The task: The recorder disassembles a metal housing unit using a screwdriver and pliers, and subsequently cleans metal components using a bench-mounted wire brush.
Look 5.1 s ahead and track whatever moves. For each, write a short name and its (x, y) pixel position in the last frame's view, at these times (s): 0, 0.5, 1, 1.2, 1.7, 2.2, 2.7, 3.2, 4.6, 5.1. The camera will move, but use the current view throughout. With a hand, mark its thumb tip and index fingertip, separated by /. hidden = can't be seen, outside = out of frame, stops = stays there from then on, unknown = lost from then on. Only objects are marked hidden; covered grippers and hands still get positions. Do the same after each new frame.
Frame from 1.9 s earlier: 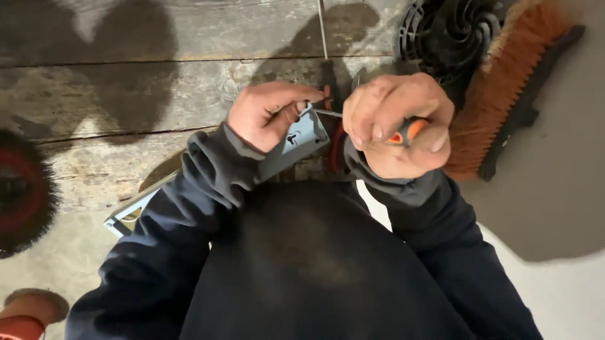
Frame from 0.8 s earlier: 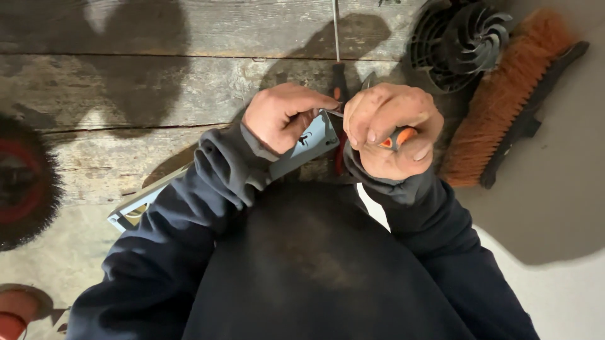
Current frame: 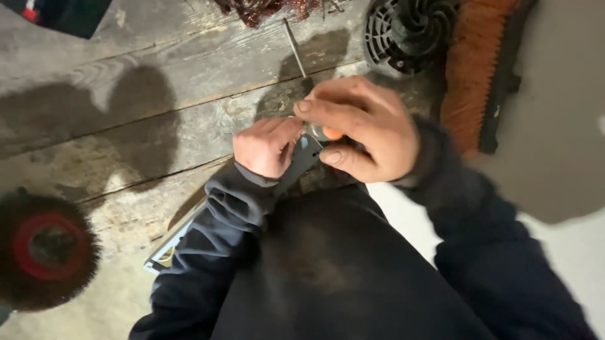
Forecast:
black and orange screwdriver: (323, 132) (308, 128) (312, 132) (312, 130) (313, 124) (320, 121) (312, 116) (322, 124) (323, 129) (323, 131)
right hand: (321, 151)/(305, 107) (310, 150)/(356, 127) (321, 158)/(353, 125) (310, 147)/(321, 102) (308, 148)/(329, 96) (319, 145)/(349, 109) (306, 139)/(358, 126) (325, 148)/(369, 125) (339, 154)/(351, 121) (335, 151)/(362, 123)

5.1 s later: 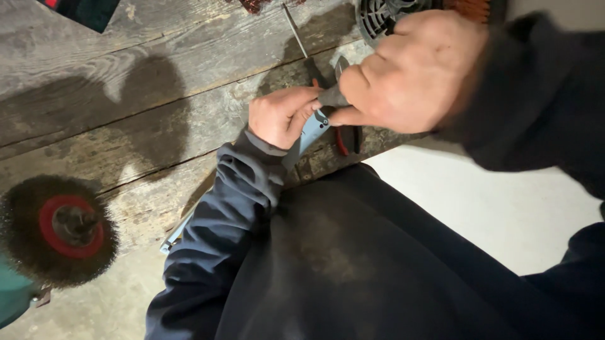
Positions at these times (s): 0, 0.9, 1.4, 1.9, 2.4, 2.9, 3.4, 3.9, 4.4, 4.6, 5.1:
black and orange screwdriver: (332, 97) (330, 97) (329, 100) (326, 99) (331, 100) (330, 101) (311, 71) (246, 62) (262, 72) (268, 70) (286, 72)
long pale blue metal housing: (305, 139) (305, 137) (307, 137) (307, 136) (308, 138) (310, 134) (322, 146) stops
small curved metal bracket: hidden hidden hidden hidden hidden hidden hidden (417, 61) (351, 105) (342, 102) (338, 101)
left hand: (316, 103)/(319, 92) (319, 101)/(319, 91) (317, 102)/(319, 92) (317, 104)/(320, 94) (318, 103)/(320, 94) (318, 104)/(322, 95) (309, 94)/(315, 84) (298, 94)/(292, 78) (304, 103)/(298, 88) (306, 103)/(303, 89) (313, 108)/(316, 91)
right hand: (347, 113)/(372, 80) (350, 113)/(356, 79) (350, 117)/(361, 92) (356, 107)/(347, 86) (342, 122)/(351, 70) (354, 118)/(358, 95) (392, 101)/(399, 49) (419, 69)/(431, 46) (358, 104)/(356, 95) (345, 99)/(345, 95) (341, 98)/(342, 90)

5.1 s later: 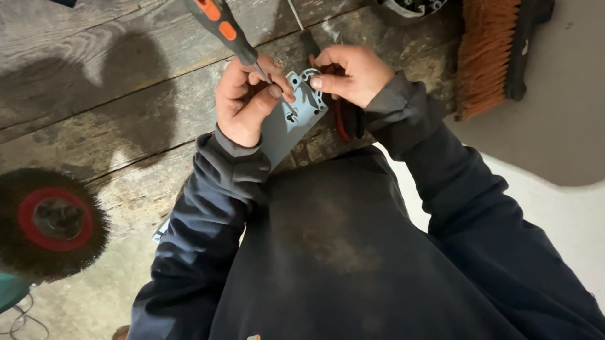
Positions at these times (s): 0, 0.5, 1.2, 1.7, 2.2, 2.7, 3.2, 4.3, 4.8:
black and orange screwdriver: (240, 47) (255, 42) (257, 36) (249, 35) (238, 29) (240, 28) (241, 30) (248, 32) (252, 33)
small screw: hidden hidden hidden hidden hidden (349, 128) hidden (316, 103) (315, 104)
left hand: (273, 91)/(273, 71) (283, 87)/(284, 63) (285, 83)/(285, 61) (284, 83)/(284, 61) (275, 75)/(273, 51) (273, 74)/(273, 49) (272, 74)/(273, 50) (276, 76)/(276, 53) (279, 76)/(280, 52)
right hand: (313, 82)/(317, 74) (309, 83)/(312, 62) (323, 74)/(320, 55) (416, 87)/(420, 69) (411, 82)/(417, 73) (354, 129)/(361, 126) (339, 104)/(312, 57) (326, 111)/(320, 100) (320, 112)/(320, 101)

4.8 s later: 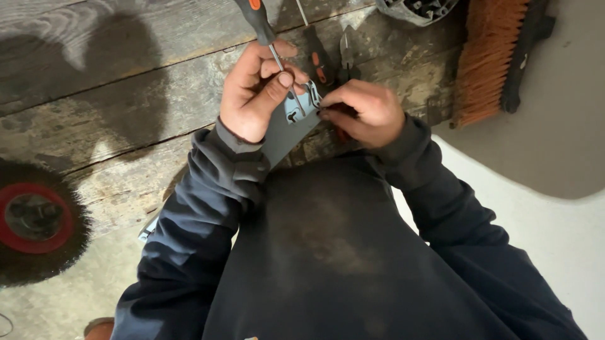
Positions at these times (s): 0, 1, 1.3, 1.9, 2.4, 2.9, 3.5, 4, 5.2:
black and orange screwdriver: (264, 32) (271, 33) (278, 41) (369, 92) (382, 94) (383, 100) (384, 111) (380, 115) (374, 110)
left hand: (288, 77)/(290, 54) (293, 78)/(295, 55) (297, 82)/(302, 63) (338, 111)/(350, 86) (337, 111)/(351, 93) (341, 113)/(353, 99) (342, 114)/(346, 104) (339, 113)/(347, 104) (344, 111)/(353, 106)
right hand: (325, 116)/(326, 105) (330, 116)/(332, 105) (331, 106)/(341, 92) (367, 100)/(387, 60) (380, 105)/(412, 61) (385, 112)/(404, 73) (440, 145)/(392, 125) (409, 157)/(427, 101) (422, 128)/(421, 90)

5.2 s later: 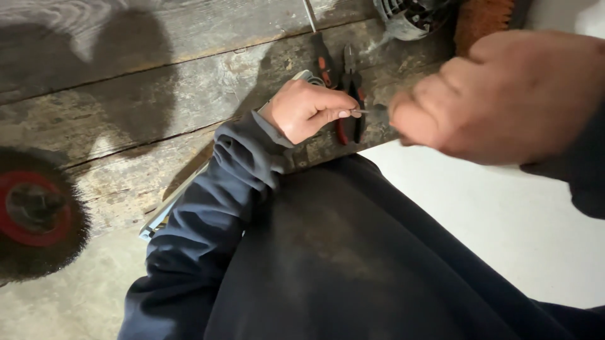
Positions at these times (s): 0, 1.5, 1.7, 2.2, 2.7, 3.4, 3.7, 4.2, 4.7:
right hand: (429, 129)/(428, 93) (438, 130)/(398, 102) (422, 141)/(392, 98) (415, 128)/(433, 111) (409, 133)/(421, 108) (404, 149)/(409, 103) (428, 131)/(402, 114) (427, 133)/(392, 115) (399, 132)/(418, 108)

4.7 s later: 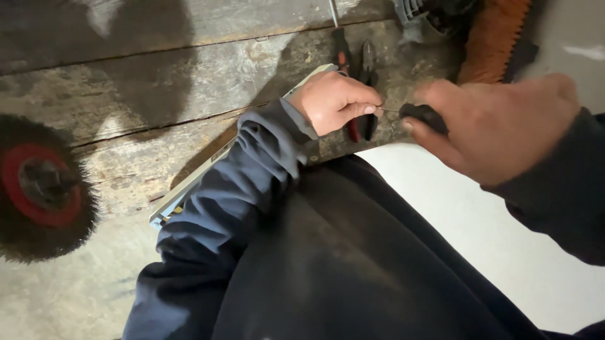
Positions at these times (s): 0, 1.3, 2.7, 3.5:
black and orange screwdriver: (418, 114) (401, 105) (439, 153) (439, 153)
long pale blue metal housing: (181, 192) (181, 192) (301, 181) (308, 204)
left hand: (374, 111)/(380, 106) (193, 293)/(140, 264) (212, 318)/(213, 296) (206, 291)/(193, 272)
right hand: (419, 130)/(440, 107) (398, 127)/(408, 113) (228, 256)/(223, 246) (227, 272)/(208, 261)

